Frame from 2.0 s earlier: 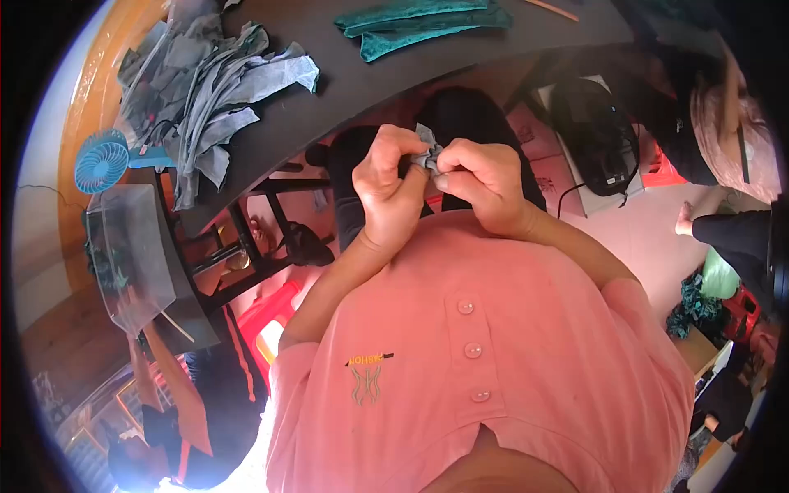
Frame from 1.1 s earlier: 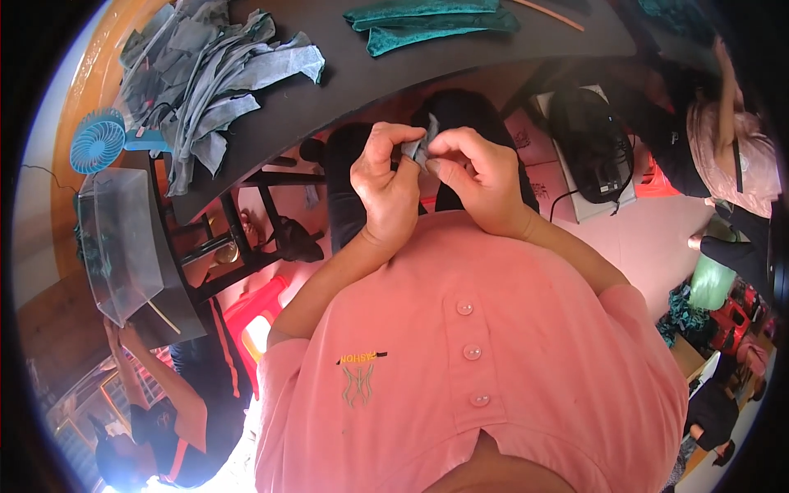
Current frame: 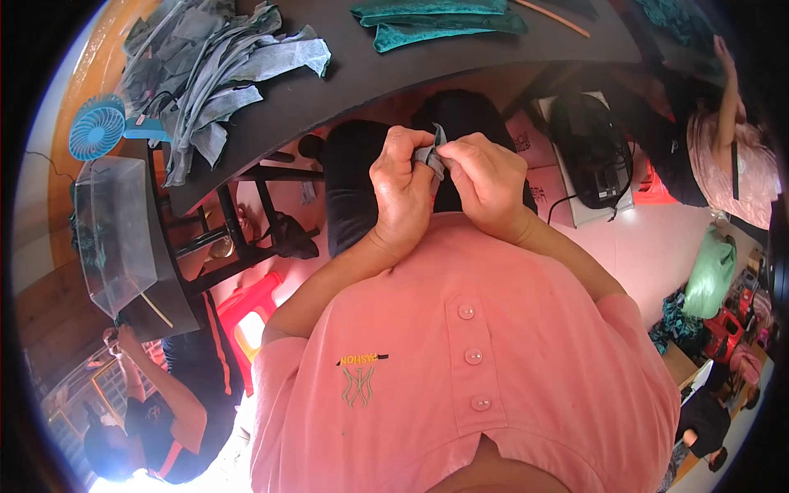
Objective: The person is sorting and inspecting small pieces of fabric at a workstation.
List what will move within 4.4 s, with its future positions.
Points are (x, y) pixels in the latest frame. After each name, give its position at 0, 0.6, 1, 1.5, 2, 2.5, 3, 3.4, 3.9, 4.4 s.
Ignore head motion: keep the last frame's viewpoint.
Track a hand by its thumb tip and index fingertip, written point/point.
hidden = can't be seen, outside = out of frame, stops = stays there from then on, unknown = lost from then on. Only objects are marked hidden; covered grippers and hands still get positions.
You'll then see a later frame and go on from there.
teal velvet fabric tube with gray reverse side: (432, 154) (433, 170) (442, 174) (433, 178) (435, 172) (441, 180) (446, 178) (440, 175) (421, 149) (422, 148)
left hand: (427, 161)/(432, 144) (420, 173)/(433, 161) (431, 179)/(449, 161) (429, 181)/(446, 165) (430, 176)/(443, 159) (438, 179)/(452, 165) (445, 178)/(463, 161) (444, 176)/(458, 160) (414, 152)/(424, 134) (420, 153)/(428, 135)
right hand: (455, 156)/(446, 146) (454, 179)/(450, 178) (463, 185)/(459, 182) (454, 194)/(451, 190) (461, 161)/(452, 162) (467, 163)/(462, 165) (469, 165)/(470, 165) (463, 164)/(458, 164) (441, 180)/(443, 156) (445, 155)/(436, 146)

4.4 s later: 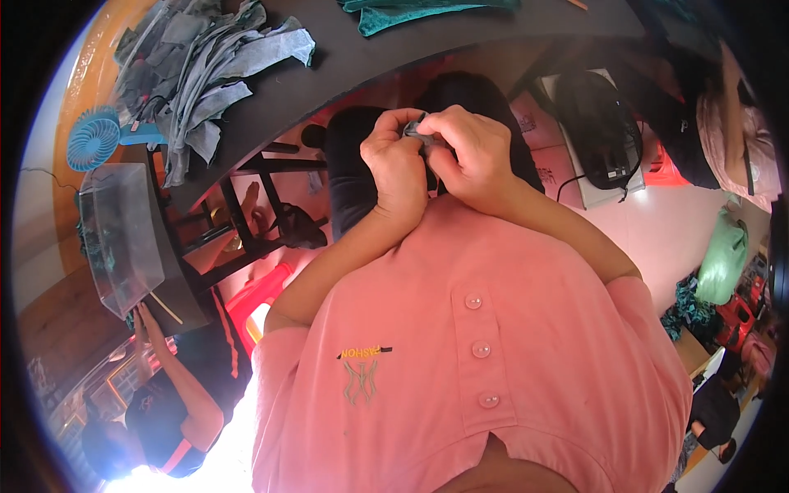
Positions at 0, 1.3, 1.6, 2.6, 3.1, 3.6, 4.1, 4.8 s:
teal velvet fabric tube with gray reverse side: (418, 133) (434, 132) (434, 133) (431, 128) (433, 145) (465, 152) (468, 163) (413, 130)
left hand: (417, 138)/(424, 120) (429, 139)/(434, 132) (431, 136)/(443, 121) (423, 132)/(429, 118) (433, 146)/(438, 142) (459, 158)/(473, 155) (466, 173)/(482, 183) (379, 133)/(453, 182)
right hand: (442, 139)/(431, 129) (452, 141)/(452, 127) (451, 141)/(446, 127) (443, 144)/(432, 113) (446, 143)/(443, 144) (458, 119)/(466, 115) (425, 123)/(430, 123) (591, 388)/(507, 388)

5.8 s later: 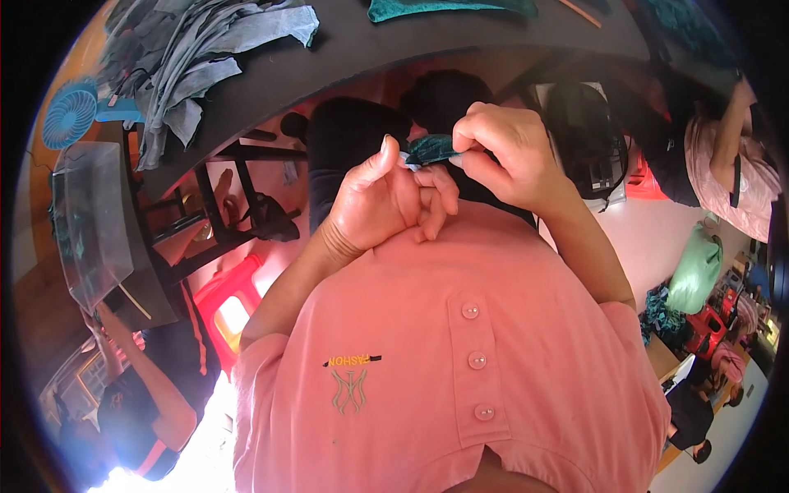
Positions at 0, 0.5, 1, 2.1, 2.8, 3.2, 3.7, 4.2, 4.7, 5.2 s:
teal velvet fabric tube with gray reverse side: (430, 149) (445, 154) (559, 124) (542, 171) (462, 170) (448, 162) (453, 144) (450, 152) (450, 163) (441, 140)
left hand: (372, 127)/(448, 195) (390, 123)/(442, 166) (380, 171)/(394, 142) (460, 177)/(500, 159) (386, 166)/(397, 155) (448, 174)/(451, 142) (444, 168)/(439, 158) (435, 167)/(437, 162) (433, 165)/(437, 159) (426, 163)/(430, 158)
right hand: (467, 149)/(472, 145) (481, 194)/(485, 171) (594, 123)/(591, 117) (594, 177)/(592, 160) (534, 184)/(529, 174) (480, 183)/(477, 149) (462, 154)/(469, 138) (463, 161)/(472, 151) (459, 160)/(469, 156) (459, 147)/(463, 140)

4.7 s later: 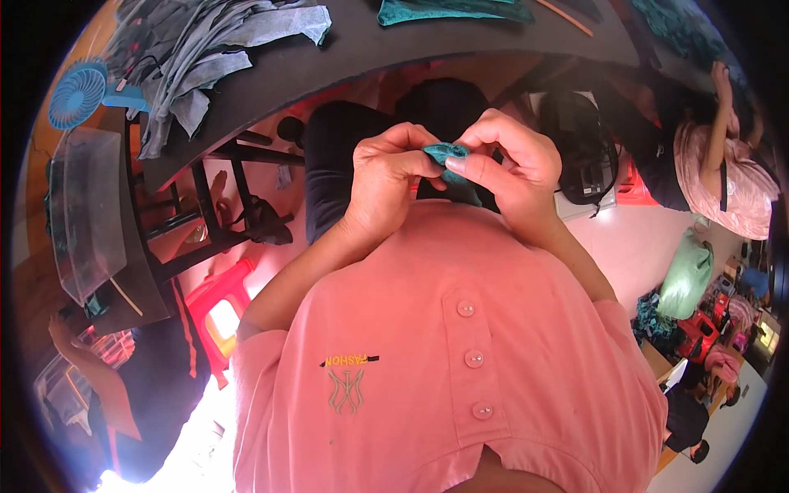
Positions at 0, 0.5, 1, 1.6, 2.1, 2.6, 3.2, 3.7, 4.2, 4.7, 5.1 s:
teal velvet fabric tube with gray reverse side: (450, 161) (441, 139) (427, 137) (433, 137) (431, 148) (438, 153) (451, 163) (450, 168) (453, 166) (450, 147) (442, 138)
left hand: (433, 164)/(437, 158) (427, 161)/(431, 157) (428, 152)/(431, 156) (428, 149)/(424, 143) (420, 153)/(419, 143) (424, 160)/(425, 154) (435, 170)/(438, 160) (430, 169)/(432, 164) (427, 186)/(437, 196) (443, 166)/(441, 174) (435, 143)/(437, 148)
right hand: (459, 158)/(469, 154) (458, 147)/(462, 140) (456, 149)/(445, 137) (451, 154)/(449, 142) (446, 155)/(449, 146) (456, 154)/(456, 151) (465, 158)/(467, 155) (465, 166)/(463, 162) (472, 159)/(466, 159) (473, 156)/(472, 148) (460, 152)/(461, 145)

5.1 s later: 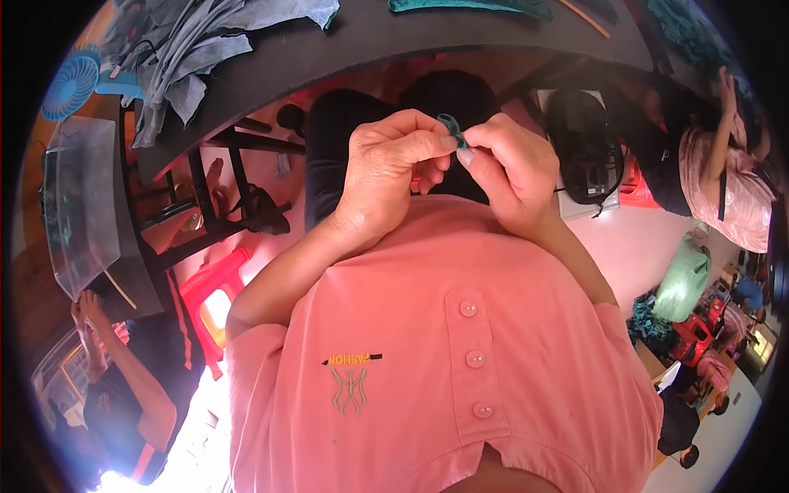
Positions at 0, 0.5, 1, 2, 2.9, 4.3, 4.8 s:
teal velvet fabric tube with gray reverse side: (454, 133) (449, 140) (458, 132) (470, 146) (476, 158) (490, 175) (486, 173)
left hand: (447, 138)/(447, 143) (438, 140)/(440, 144) (445, 145)/(452, 147) (450, 155)/(443, 138) (432, 150)/(427, 136) (408, 144)/(407, 144) (444, 164)/(451, 159)
right hand: (472, 148)/(473, 141) (466, 143)/(463, 148) (464, 134)/(454, 112) (472, 149)/(463, 126) (465, 154)/(463, 140) (485, 166)/(480, 158) (481, 168)/(478, 163)

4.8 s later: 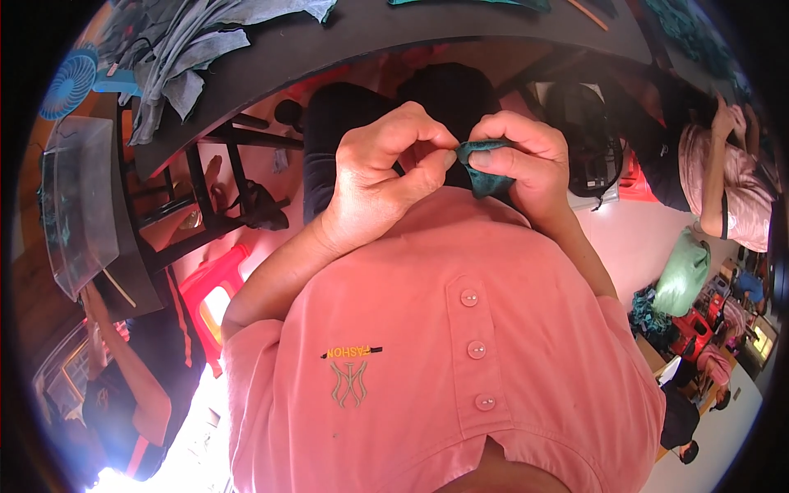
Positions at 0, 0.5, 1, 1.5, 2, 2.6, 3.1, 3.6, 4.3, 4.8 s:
teal velvet fabric tube with gray reverse side: (485, 164) (483, 167) (482, 167) (483, 167) (472, 169) (496, 173) (546, 75) outside outside outside
left hand: (442, 155)/(450, 150) (445, 163)/(453, 155) (451, 168)/(454, 161) (451, 165)/(453, 162) (428, 157)/(423, 153) (490, 160)/(471, 167) (552, 91)/(538, 85) outside (255, 46)/(252, 35) (330, 12)/outside
right hand: (480, 159)/(477, 154) (478, 161)/(471, 157) (479, 162)/(472, 160) (479, 160)/(472, 158) (471, 171)/(466, 167) (494, 179)/(483, 163) (530, 114)/(532, 48) (584, 32)/(584, 49) (666, 33)/outside unknown

